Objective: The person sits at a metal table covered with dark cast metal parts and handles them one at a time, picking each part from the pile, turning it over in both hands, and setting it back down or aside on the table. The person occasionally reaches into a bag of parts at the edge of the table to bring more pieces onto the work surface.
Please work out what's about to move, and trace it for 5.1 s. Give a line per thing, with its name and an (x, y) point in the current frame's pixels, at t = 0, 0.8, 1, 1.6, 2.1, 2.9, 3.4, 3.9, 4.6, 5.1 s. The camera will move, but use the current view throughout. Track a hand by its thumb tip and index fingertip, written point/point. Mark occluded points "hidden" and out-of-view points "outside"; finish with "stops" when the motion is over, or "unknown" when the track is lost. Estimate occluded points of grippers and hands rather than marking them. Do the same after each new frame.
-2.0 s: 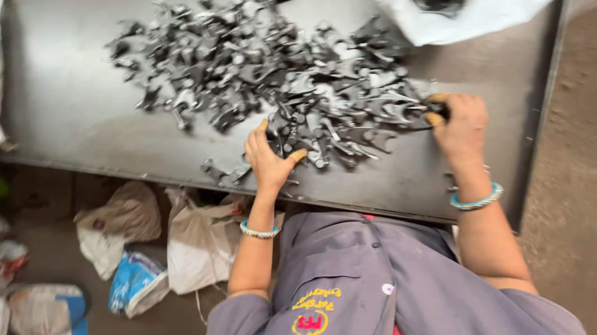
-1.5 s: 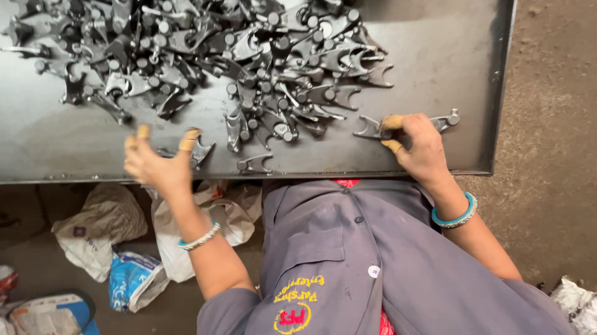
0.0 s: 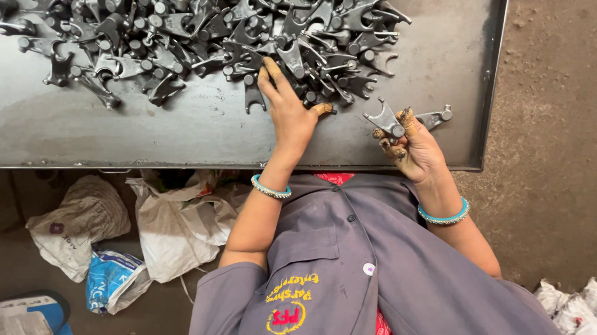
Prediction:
dark metal shift fork: hidden (341, 97) (346, 101) (389, 115) (381, 119) (401, 119) hidden hidden hidden hidden
dark metal shift fork: (356, 86) (356, 86) (356, 86) (356, 86) (356, 86) (356, 86) (367, 95) (367, 116) (299, 131) (109, 216)
left hand: (330, 105)/(264, 56) (347, 160)/(351, 161) (341, 160)/(344, 164) (293, 157)/(304, 162) (287, 159)/(298, 164) (270, 162)/(281, 175) (271, 157)/(282, 164) (334, 126)/(329, 119) (331, 124)/(322, 112) (117, 208)/(108, 213)
right hand: (410, 111)/(395, 119) (343, 112)/(353, 80) (340, 109)/(348, 90) (404, 116)/(394, 101) (398, 123)/(389, 111) (384, 138)/(388, 116) (364, 110)/(370, 89) (364, 128)/(372, 109) (345, 132)/(359, 103) (348, 113)/(337, 102)

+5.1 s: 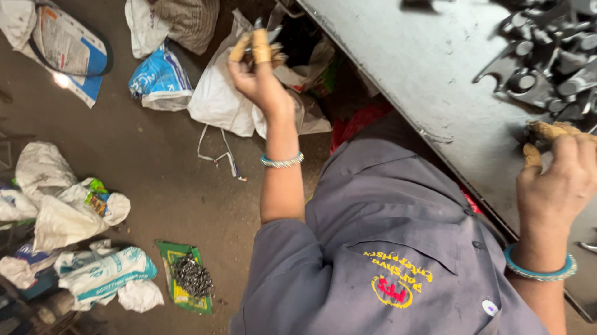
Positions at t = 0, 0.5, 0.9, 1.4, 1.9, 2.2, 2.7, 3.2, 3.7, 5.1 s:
dark metal shift fork: (257, 45) (258, 109) hidden hidden hidden hidden hidden hidden hidden hidden
dark metal shift fork: (535, 136) (523, 149) (549, 170) (546, 184) (537, 182) (578, 203) hidden hidden hidden hidden
dark metal shift fork: hidden hidden outside outside outside outside (585, 146) (542, 182) (561, 188) hidden
dark metal shift fork: hidden hidden hidden outside outside outside outside outside outside (574, 167)
left hand: (262, 42)/(250, 39) (241, 91)/(239, 94) (301, 22)/(283, 18) (522, 165)/(530, 156) (515, 173)/(516, 169) (510, 176)/(517, 167) (505, 166)/(521, 157) (504, 160)/(518, 154) (511, 165)/(522, 151) (521, 170)/(538, 150)
right hand: (536, 163)/(547, 145) (520, 165)/(530, 153) (536, 177)/(576, 172) (570, 201)/outside (555, 192)/(540, 183) (588, 200)/(580, 194) (553, 154)/(591, 141) (522, 181)/(556, 173) (586, 195)/(582, 172) (563, 178)/outside

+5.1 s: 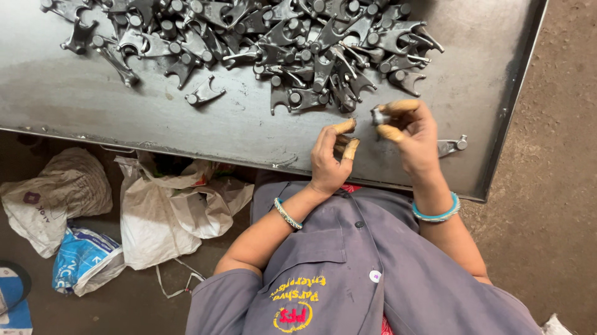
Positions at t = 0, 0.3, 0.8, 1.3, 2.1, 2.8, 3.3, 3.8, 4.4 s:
dark metal shift fork: (382, 116) (378, 133) (373, 132) (368, 136) (102, 174) hidden hidden hidden hidden
dark metal shift fork: (341, 96) (341, 96) (341, 96) (341, 96) (362, 102) (370, 131) (390, 134) (394, 132) (371, 142)
left hand: (355, 142)/(349, 124) (363, 145)/(356, 129) (354, 144)/(354, 137) (359, 147)/(354, 140) (105, 184)/(110, 182) (168, 124)/(155, 120) (354, 138)/(348, 124) (354, 139)/(348, 127) (362, 154)/(355, 142)
right hand: (380, 129)/(390, 108) (399, 131)/(397, 107) (390, 129)/(384, 123) (383, 131)/(379, 128) (353, 113)/(368, 97) (376, 146)/(386, 123) (409, 131)/(403, 133) (415, 126)/(409, 129) (389, 128)/(382, 133)

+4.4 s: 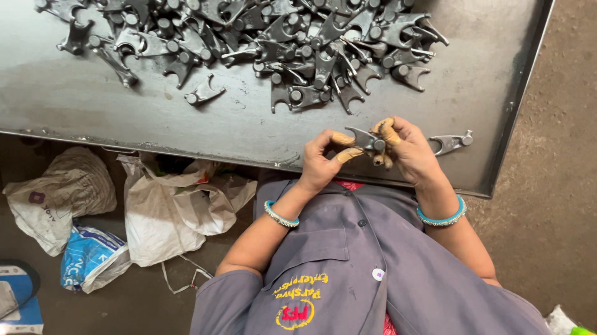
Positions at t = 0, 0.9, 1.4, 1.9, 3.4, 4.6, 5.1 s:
dark metal shift fork: (411, 76) (402, 98) (394, 120) (388, 137) (400, 133) (407, 127) (402, 126)
left hand: (358, 151)/(351, 140) (119, 171)/(113, 174) (304, 128)/(290, 114) (301, 111)/(267, 72) (360, 151)/(352, 110) (355, 145)/(347, 134) (349, 143)/(344, 130)
right hand: (385, 125)/(378, 130) (395, 112)/(401, 101) (392, 125)/(410, 109) (395, 125)/(384, 115) (413, 131)/(411, 114) (396, 130)/(411, 118) (421, 122)/(411, 126)

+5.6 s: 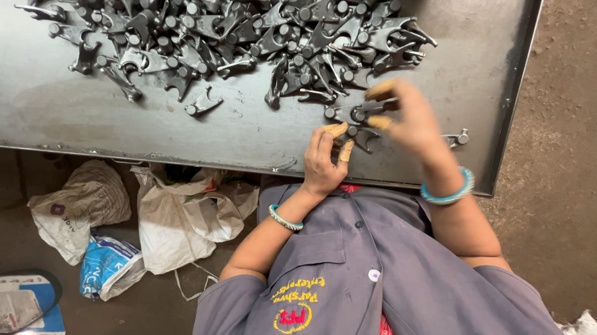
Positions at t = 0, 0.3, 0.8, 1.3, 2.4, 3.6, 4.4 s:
dark metal shift fork: (369, 113) (385, 121) (398, 125) (384, 136) (126, 225) hidden hidden
dark metal shift fork: (340, 114) (340, 114) (340, 114) (340, 114) (320, 121) (383, 118) (386, 128)
left hand: (347, 145)/(338, 129) (349, 144)/(335, 115) (350, 142)/(338, 114) (362, 153)/(349, 125) (141, 211)/(107, 220) (352, 139)/(342, 103) (365, 145)/(368, 138)
right hand: (377, 116)/(380, 90) (380, 133)/(385, 112) (390, 133)/(404, 116) (398, 138)/(407, 117) (350, 122)/(346, 104) (411, 114)/(409, 93) (386, 136)/(396, 115)

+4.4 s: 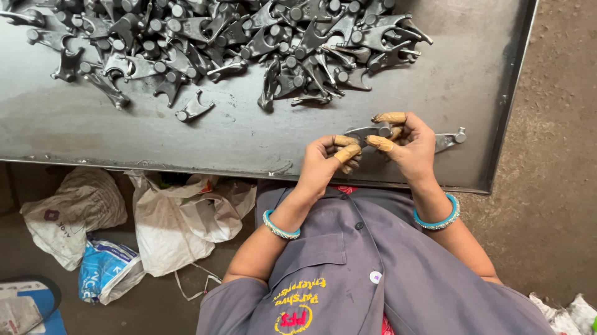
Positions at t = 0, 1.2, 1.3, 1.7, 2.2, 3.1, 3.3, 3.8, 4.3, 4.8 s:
dark metal shift fork: (311, 100) (315, 110) (316, 108) (328, 119) (344, 133) hidden hidden hidden hidden hidden
dark metal shift fork: (354, 79) (354, 79) (354, 79) (354, 79) (354, 79) (354, 79) (352, 81) (372, 116) (380, 135) hidden
dark metal shift fork: hidden hidden hidden hidden hidden hidden hidden (265, 103) (265, 103) (296, 102)
left hand: (351, 148)/(354, 141) (312, 121)/(309, 112) (312, 121)/(309, 113) (324, 131)/(322, 123) (319, 139)/(315, 124) (321, 117)/(292, 71) (313, 112)/(290, 67) (335, 134)/(328, 107) (311, 125)/(292, 93) (319, 140)/(311, 88)
right hand: (371, 139)/(380, 119) (389, 136)/(385, 125) (402, 127)/(390, 121) (391, 139)/(385, 117) (346, 146)/(350, 126) (399, 74)/(421, 24) (352, 92)/(342, 64) (371, 125)/(381, 103) (383, 123)/(377, 111) (371, 104)/(384, 90)

